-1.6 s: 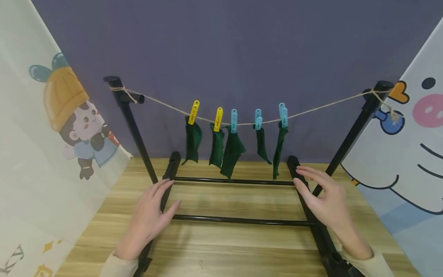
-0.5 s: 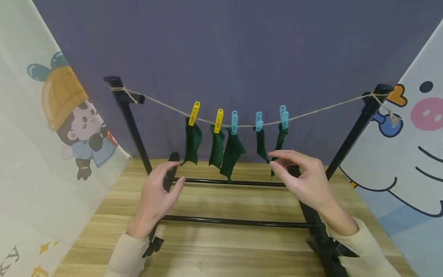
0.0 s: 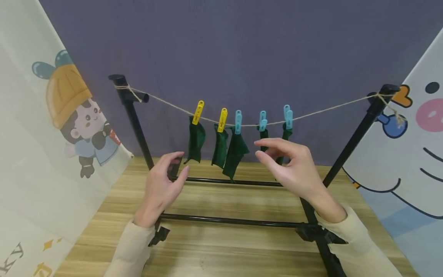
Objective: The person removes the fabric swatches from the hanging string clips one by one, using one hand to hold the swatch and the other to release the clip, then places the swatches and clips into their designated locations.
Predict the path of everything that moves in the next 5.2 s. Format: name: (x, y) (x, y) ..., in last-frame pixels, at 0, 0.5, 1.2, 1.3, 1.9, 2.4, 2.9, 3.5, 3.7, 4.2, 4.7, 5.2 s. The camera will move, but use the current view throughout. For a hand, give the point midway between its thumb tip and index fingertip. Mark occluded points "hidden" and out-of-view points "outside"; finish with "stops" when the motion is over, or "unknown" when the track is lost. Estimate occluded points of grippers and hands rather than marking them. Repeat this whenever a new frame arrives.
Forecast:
yellow clothespin: (198, 112) (198, 112) (198, 112) (198, 112) (198, 112) (198, 112) (197, 113) (198, 115) (199, 114) (199, 112) (201, 108) (206, 106)
left hand: (187, 162) (189, 154) (192, 141) (191, 139) (192, 132) (192, 127) stops
right hand: (259, 151) (248, 139) (228, 116) (224, 114) (211, 106) (205, 103) (200, 102) (199, 108) (200, 107) (201, 105) (203, 102) (209, 100)

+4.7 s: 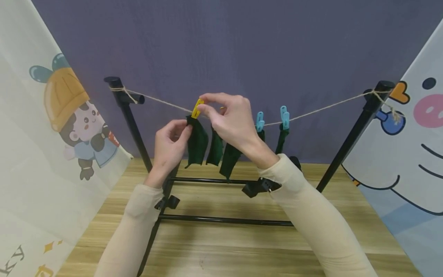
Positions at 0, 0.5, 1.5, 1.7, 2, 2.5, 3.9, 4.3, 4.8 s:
yellow clothespin: (197, 109) (202, 106) (209, 106) (212, 107) (217, 110) (222, 117) (235, 140) (239, 147) (244, 161)
green fabric swatch: (197, 142) (194, 142) (191, 146) (191, 147) (191, 149) (190, 152) (186, 161) (186, 164) (183, 171)
left hand: (192, 125) (189, 126) (186, 132) (185, 133) (186, 135) (185, 138) (180, 149) (180, 152) (178, 160)
right hand: (199, 103) (204, 100) (216, 103) (219, 109) (224, 113) (232, 121) (245, 144) (249, 150) (254, 164)

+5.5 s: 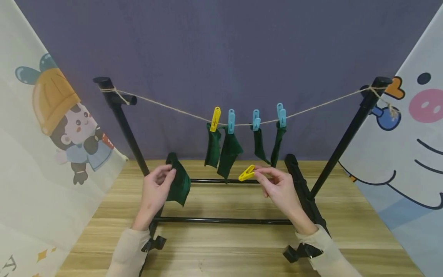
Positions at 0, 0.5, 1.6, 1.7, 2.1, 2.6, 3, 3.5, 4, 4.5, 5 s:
yellow clothespin: (247, 174) (252, 184) (269, 195) (270, 196) (271, 206) (272, 219) (271, 230) (267, 242) stops
green fabric swatch: (179, 183) (180, 191) (178, 206) (179, 206) (178, 211) (174, 227) (174, 239) (175, 244) stops
left hand: (175, 170) (176, 176) (174, 189) (174, 190) (175, 196) (176, 212) (178, 224) (180, 236) (181, 240) (183, 234) (182, 230)
right hand: (256, 175) (261, 185) (274, 194) (275, 195) (275, 202) (277, 217) (277, 231) (278, 246) (279, 250) (277, 245) (276, 232)

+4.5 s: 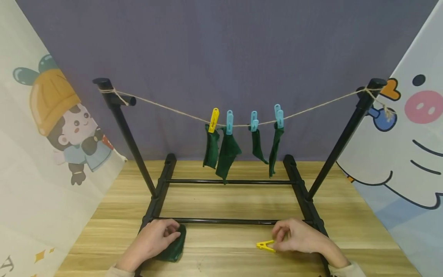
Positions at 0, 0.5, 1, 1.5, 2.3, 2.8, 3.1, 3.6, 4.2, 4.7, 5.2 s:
left hand: (181, 235) (180, 230) (180, 223) (181, 215) (185, 214) (193, 212) (195, 210) (203, 203) (201, 192) (205, 187) (205, 176)
right hand: (275, 245) (274, 232) (272, 225) (267, 218) (261, 210) (262, 205) (260, 199) (251, 190) (247, 179) (245, 172) (240, 159)

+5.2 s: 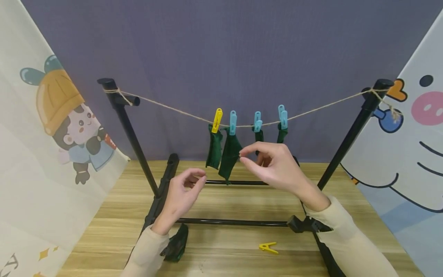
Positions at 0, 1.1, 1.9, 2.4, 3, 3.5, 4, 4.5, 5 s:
left hand: (207, 177) (206, 162) (210, 150) (211, 140) (216, 134) (219, 134) (216, 132) (214, 133) (211, 134)
right hand: (244, 159) (237, 137) (231, 116) (223, 107) (215, 106) (216, 109) (219, 116) stops

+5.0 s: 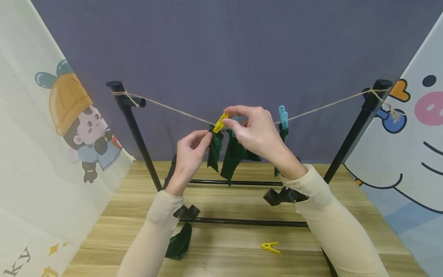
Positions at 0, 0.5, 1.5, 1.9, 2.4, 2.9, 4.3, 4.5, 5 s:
yellow clothespin: (221, 122) (223, 119) (226, 120) (227, 124) (229, 131) (232, 136) (238, 157) (238, 161) (240, 169)
green fabric swatch: (215, 150) (213, 151) (209, 155) (208, 158) (206, 161) (205, 164) (202, 172) (200, 175) (198, 180)
left hand: (213, 134) (210, 135) (207, 142) (206, 144) (204, 149) (203, 153) (199, 162) (197, 163) (197, 168)
right hand: (224, 117) (227, 114) (233, 116) (235, 121) (237, 129) (239, 133) (246, 155) (246, 158) (247, 166)

